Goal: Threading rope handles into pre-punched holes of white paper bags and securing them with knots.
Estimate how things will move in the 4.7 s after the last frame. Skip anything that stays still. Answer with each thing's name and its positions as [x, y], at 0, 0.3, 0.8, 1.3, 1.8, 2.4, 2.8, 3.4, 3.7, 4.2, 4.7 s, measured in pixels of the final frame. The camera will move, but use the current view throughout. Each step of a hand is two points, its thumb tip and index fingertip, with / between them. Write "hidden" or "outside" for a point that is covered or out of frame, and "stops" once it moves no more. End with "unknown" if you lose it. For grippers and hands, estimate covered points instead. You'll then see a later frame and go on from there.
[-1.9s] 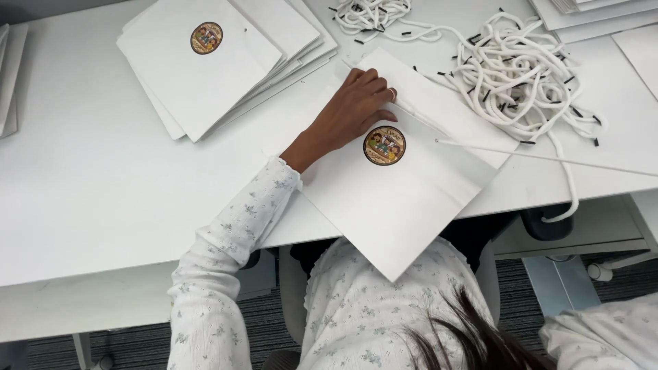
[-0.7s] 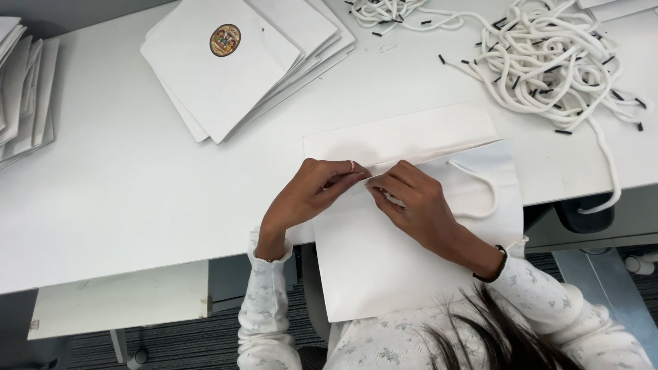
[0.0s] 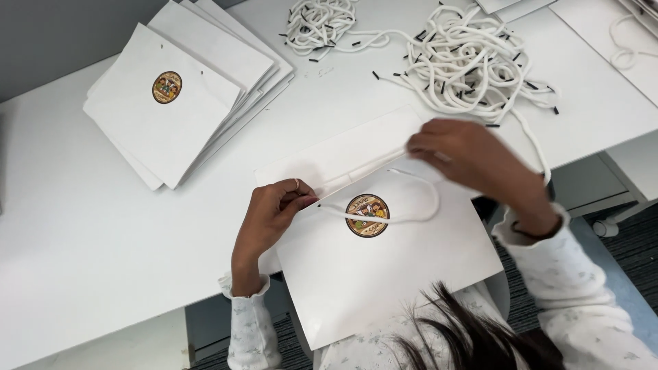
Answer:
white rope handle with black tips: [411, 219] [406, 219] [409, 222] [416, 231] [423, 232] stops
white rope handle with black tips: hidden hidden hidden [488, 108] [469, 101] [451, 114] [432, 109] [443, 134] [435, 128] [494, 151] [480, 179]
left hand: [309, 197]/[312, 197] [302, 187]/[300, 194] [363, 201]/[349, 174] [380, 218]/[371, 179] [380, 222]/[379, 199] [388, 228]/[381, 212] [389, 232]/[381, 214] [389, 232]/[381, 219] [390, 232]/[383, 218] stops
right hand: [414, 161]/[414, 151] [500, 129]/[493, 118] [508, 126]/[497, 114] [512, 125]/[515, 112] [487, 111]/[491, 104] [403, 168]/[407, 163] [395, 170]/[407, 153] [410, 171]/[408, 167] [406, 174]/[403, 162] [474, 115]/[484, 110] [478, 105]/[488, 94]

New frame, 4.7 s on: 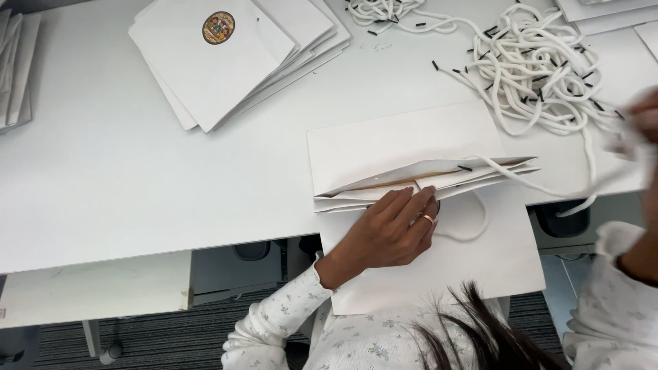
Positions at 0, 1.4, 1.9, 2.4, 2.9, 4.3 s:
white paper bag with round logo: [424, 210] [417, 210] [424, 209] [444, 213] [459, 225] hidden
white rope handle with black tips: [550, 191] [464, 212] [461, 207] [467, 207] hidden hidden
left hand: [429, 224]/[428, 205] [432, 232]/[426, 215] [429, 231]/[426, 212] [424, 228]/[432, 207] [394, 207]/[406, 184] [299, 155]/[295, 156]
right hand: [572, 114]/[588, 104] [397, 183]/[375, 177] [403, 196]/[376, 189] [405, 183]/[397, 171] [613, 152]/[614, 134] outside

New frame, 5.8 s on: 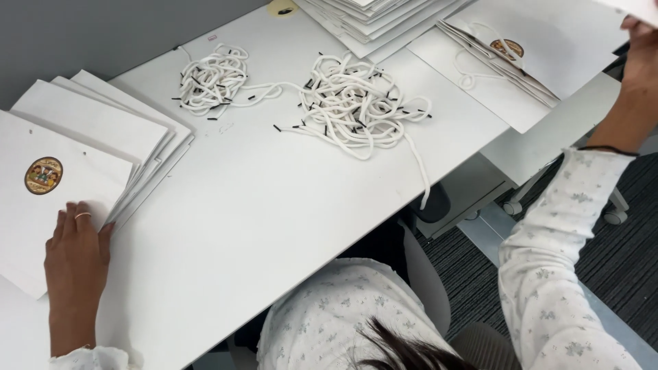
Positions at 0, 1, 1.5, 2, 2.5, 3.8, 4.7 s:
white paper bag with round logo: [637, 9] [550, 52] [550, 52] hidden hidden hidden hidden
white paper bag with round logo: [43, 200] [295, 225] [300, 228] [288, 231] [301, 231] [309, 252] [290, 258]
white rope handle with black tips: [421, 168] [432, 184] [417, 159] [312, 212] [343, 189] [305, 208] [316, 209]
left hand: [106, 225]/[84, 212] [317, 301]/[320, 273] [329, 319]/[312, 296] [310, 297]/[299, 283] [284, 174]/[264, 189] [301, 175]/[310, 196] [305, 181]/[308, 200]
right hand: outside/[640, 25] [414, 158]/[425, 160] [403, 148]/[407, 144] [349, 186]/[342, 178] [343, 187]/[333, 166] [314, 193]/[311, 186] [319, 194]/[315, 186]

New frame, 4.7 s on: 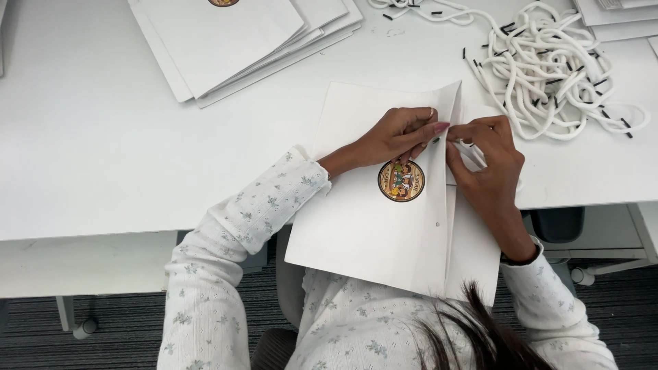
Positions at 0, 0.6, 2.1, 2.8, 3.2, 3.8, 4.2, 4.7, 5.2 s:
white paper bag with round logo: [396, 193] [394, 191] [421, 174] [436, 174] [438, 174] [443, 182] [443, 181] [443, 182] [441, 188]
white rope handle with black tips: [471, 156] [477, 156] [578, 170] [505, 196] [506, 197] [498, 198] [495, 197] [497, 196] [449, 157]
left hand: [442, 126]/[427, 148] [440, 139]/[436, 134] [398, 223]/[413, 198] [396, 212]/[403, 197] [405, 213]/[403, 202] [392, 209]/[397, 189] [387, 199]/[386, 169] [384, 204]/[397, 189] [373, 214]/[406, 189]
right hand: [445, 147]/[448, 136] [449, 139]/[455, 125] [619, 176]/[630, 171] [426, 195]/[421, 185] [419, 199]/[414, 190] [413, 214]/[409, 199] [409, 209]/[410, 196] [417, 211]/[410, 203] [586, 128]/[583, 116]

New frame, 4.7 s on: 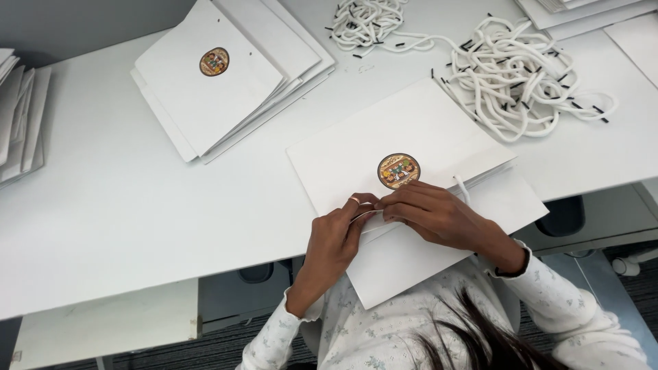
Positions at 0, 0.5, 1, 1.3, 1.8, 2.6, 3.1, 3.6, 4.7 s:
white paper bag with round logo: [413, 187] [414, 192] [409, 189] [410, 180] [410, 175] [410, 175] [409, 174] [411, 170] [403, 167]
white rope handle with black tips: [465, 192] [415, 164] [396, 161] [396, 152] [394, 149] [395, 149] [393, 148] [391, 142] [385, 140]
white rope handle with black tips: hidden hidden hidden hidden hidden [523, 96] [545, 88] [598, 210] [445, 255]
left hand: [364, 216]/[373, 200] [356, 227]/[381, 198] [384, 234]/[383, 202] [379, 217]/[382, 191] [380, 212]/[378, 190] [381, 211]/[378, 192] [380, 211]/[376, 193] [375, 195]/[372, 188] [373, 225]/[371, 177]
right hand: [396, 217]/[387, 211] [537, 117]/[529, 107] [519, 113]/[520, 105] [516, 113]/[522, 111] [517, 110]/[525, 108] [531, 101]/[523, 87] [583, 77]/[591, 73] [543, 149]/[546, 137] [400, 205]/[386, 200]

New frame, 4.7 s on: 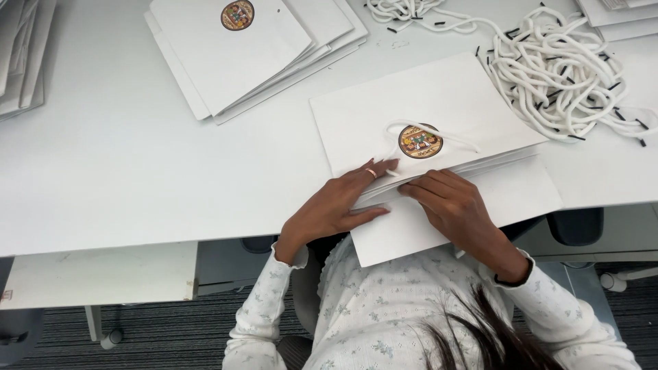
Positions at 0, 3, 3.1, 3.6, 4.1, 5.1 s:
white paper bag with round logo: [432, 156] [437, 170] [440, 171] [423, 169] stops
white rope handle with black tips: [416, 125] [406, 127] [409, 125] [388, 122] [385, 123] [382, 124]
white rope handle with black tips: [460, 252] [534, 226] [517, 237] [489, 221] [484, 221] [482, 219]
left hand: [391, 212]/[396, 162] [471, 162]/[513, 136] [482, 149]/[517, 116] [459, 125]/[467, 126] [459, 135]/[468, 129] [461, 138]/[470, 132]
right hand: [418, 196]/[405, 189] outside [583, 153]/[599, 150] [479, 139]/[487, 130] [472, 141]/[477, 135] [469, 143]/[487, 114]

